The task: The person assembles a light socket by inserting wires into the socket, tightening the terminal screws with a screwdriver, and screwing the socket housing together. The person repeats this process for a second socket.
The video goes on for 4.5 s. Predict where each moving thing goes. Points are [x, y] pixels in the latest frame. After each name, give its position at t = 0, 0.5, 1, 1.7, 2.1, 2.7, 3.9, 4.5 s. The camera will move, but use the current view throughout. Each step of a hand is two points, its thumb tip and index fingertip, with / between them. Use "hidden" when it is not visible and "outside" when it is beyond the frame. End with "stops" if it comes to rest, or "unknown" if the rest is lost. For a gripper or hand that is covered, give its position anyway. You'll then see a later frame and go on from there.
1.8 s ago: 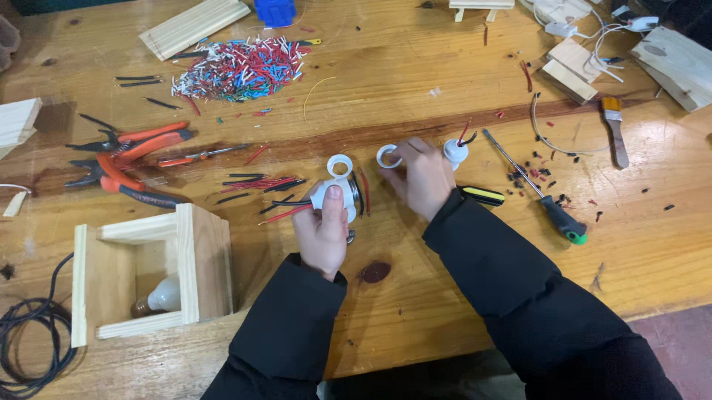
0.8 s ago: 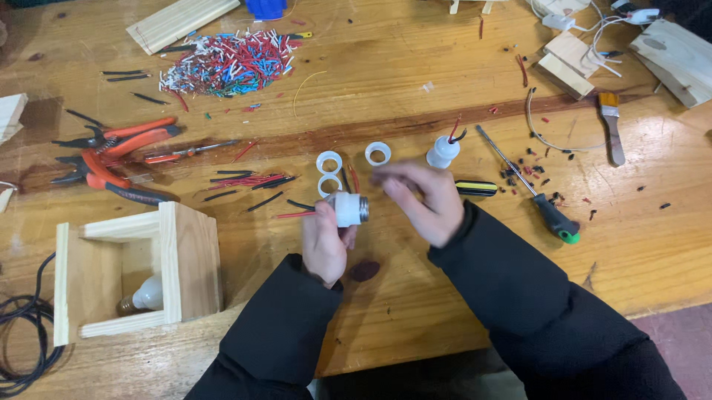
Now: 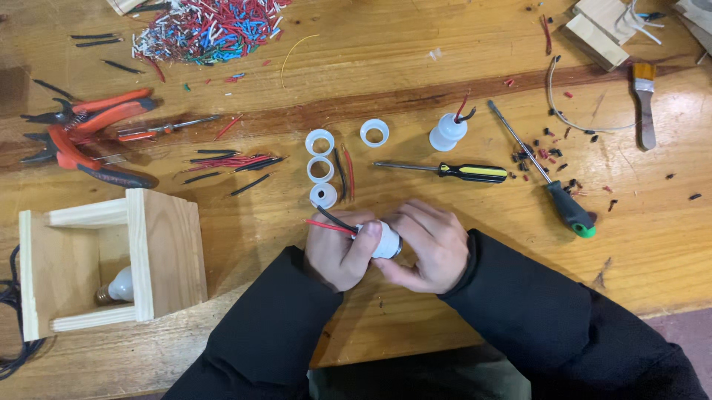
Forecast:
white socket housing sleeve: [389, 241] [386, 240] [383, 239] [383, 233] [388, 227] [387, 228] [408, 208] [401, 204]
white domed socket cap: [370, 236] [370, 233] [362, 235] [366, 228] [370, 225] [368, 222] [385, 204] [379, 197]
metal socket core with red and black wires: [399, 244] [397, 243] [395, 241] [395, 239] [400, 230] [398, 231] [421, 210] [412, 209]
left hand: [376, 221]/[363, 252] [379, 215]/[359, 248] [348, 216]/[359, 242] [354, 208]/[365, 232] [362, 211]/[365, 237] [354, 201]/[369, 235] [387, 218]/[392, 180] [379, 207]/[382, 186]
right hand: [370, 257]/[380, 229] [370, 245]/[388, 225] [378, 263]/[381, 222] [378, 243]/[382, 224] [381, 243]/[384, 213] [372, 249]/[392, 217] [416, 211]/[408, 193] [415, 217]/[408, 188]

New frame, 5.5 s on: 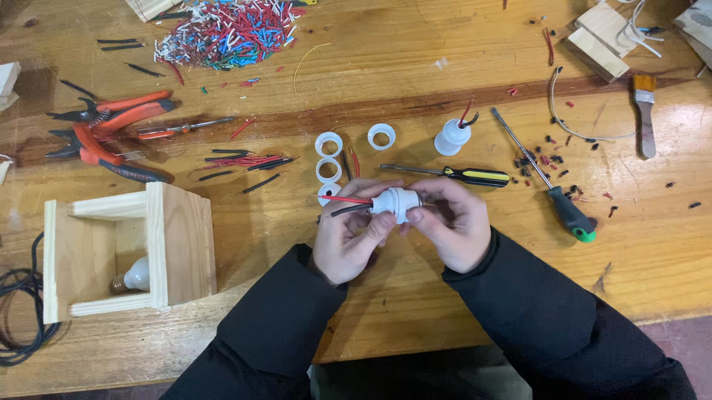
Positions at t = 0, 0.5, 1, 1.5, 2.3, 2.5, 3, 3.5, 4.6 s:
white socket housing sleeve: [409, 206] [406, 208] [405, 209] [405, 202] [404, 201] [403, 203] [403, 201] [402, 199] [416, 187]
white domed socket cap: [387, 203] [384, 201] [385, 200] [384, 195] [382, 195] [380, 194] [376, 191] [364, 185] [361, 185]
metal socket core with red and black wires: [422, 206] [417, 211] [415, 215] [417, 205] [415, 204] [414, 208] [414, 206] [387, 196] [390, 184]
left hand: [393, 215]/[397, 186] [382, 206]/[393, 183] [377, 212]/[386, 195] [384, 207]/[389, 184] [383, 201]/[387, 177] [380, 200]/[385, 179] [376, 196]/[383, 174] [361, 184]/[377, 188] [365, 193]/[365, 164]
right hand: [411, 213]/[407, 192] [390, 221]/[411, 194] [396, 217]/[410, 204] [396, 215]/[407, 187] [409, 209]/[409, 189] [397, 217]/[412, 194] [395, 217]/[409, 186] [395, 215]/[411, 188] [407, 200]/[427, 176]

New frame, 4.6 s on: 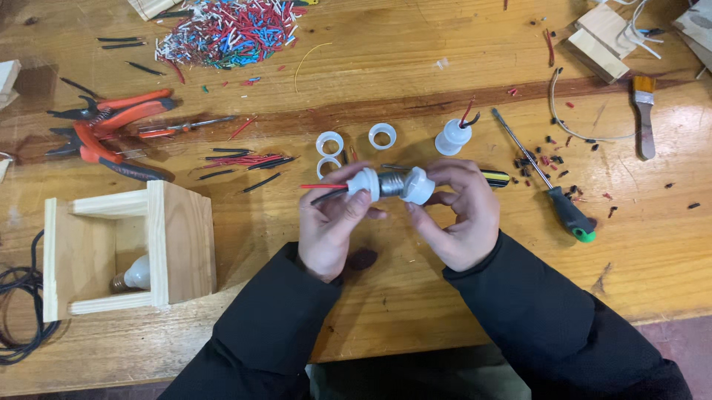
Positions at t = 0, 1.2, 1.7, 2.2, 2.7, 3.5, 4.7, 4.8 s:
white socket housing sleeve: [417, 187] [404, 190] [410, 182] [390, 166] [386, 172] [387, 167] stops
white domed socket cap: [363, 184] [324, 168] [329, 167] [314, 161] [325, 166] [334, 170] [336, 166] [344, 171]
metal socket core with red and black wires: [392, 183] [349, 163] [354, 165] [339, 158] [350, 163] [359, 166] [360, 163] [367, 169]
yellow and black screwdriver: [486, 177] [486, 177] [486, 177] [486, 177] [486, 177] [486, 177] [527, 245] [557, 241]
left hand: [366, 192]/[366, 164] [326, 171]/[326, 144] [331, 172]/[331, 146] [316, 163]/[316, 140] [327, 168]/[326, 143] [336, 173]/[333, 147] [339, 170]/[334, 145] [348, 177]/[343, 150]
right hand: [409, 200]/[428, 176] [401, 205]/[413, 178] [410, 199]/[420, 173] [387, 180]/[395, 176] [381, 189]/[393, 150] [388, 178]/[386, 140] [528, 251]/[527, 241] [547, 249]/[555, 242]

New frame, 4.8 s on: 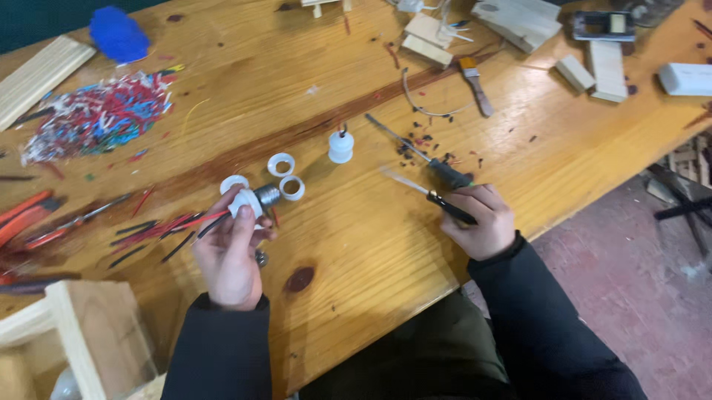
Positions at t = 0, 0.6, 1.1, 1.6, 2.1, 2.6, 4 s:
white domed socket cap: [246, 204] [251, 204] [262, 205] [272, 208] [289, 212] [262, 205] [257, 207]
metal socket core with red and black wires: [267, 196] [272, 196] [283, 198] [294, 204] [308, 213] [305, 220] [316, 196]
yellow and black screwdriver: [434, 198] [414, 175] [417, 171] stops
left hand: [250, 207]/[239, 187] [254, 208]/[244, 188] [265, 209]/[256, 189] [272, 211]/[268, 190] [306, 221]/[280, 192] [281, 212]/[260, 189] [272, 213]/[254, 187]
right hand: [440, 208]/[442, 200] [417, 191]/[423, 179] [418, 188]/[431, 180] [349, 215]/[358, 190] [294, 222]/[300, 206] [299, 229]/[299, 213] [314, 207]/[315, 190]

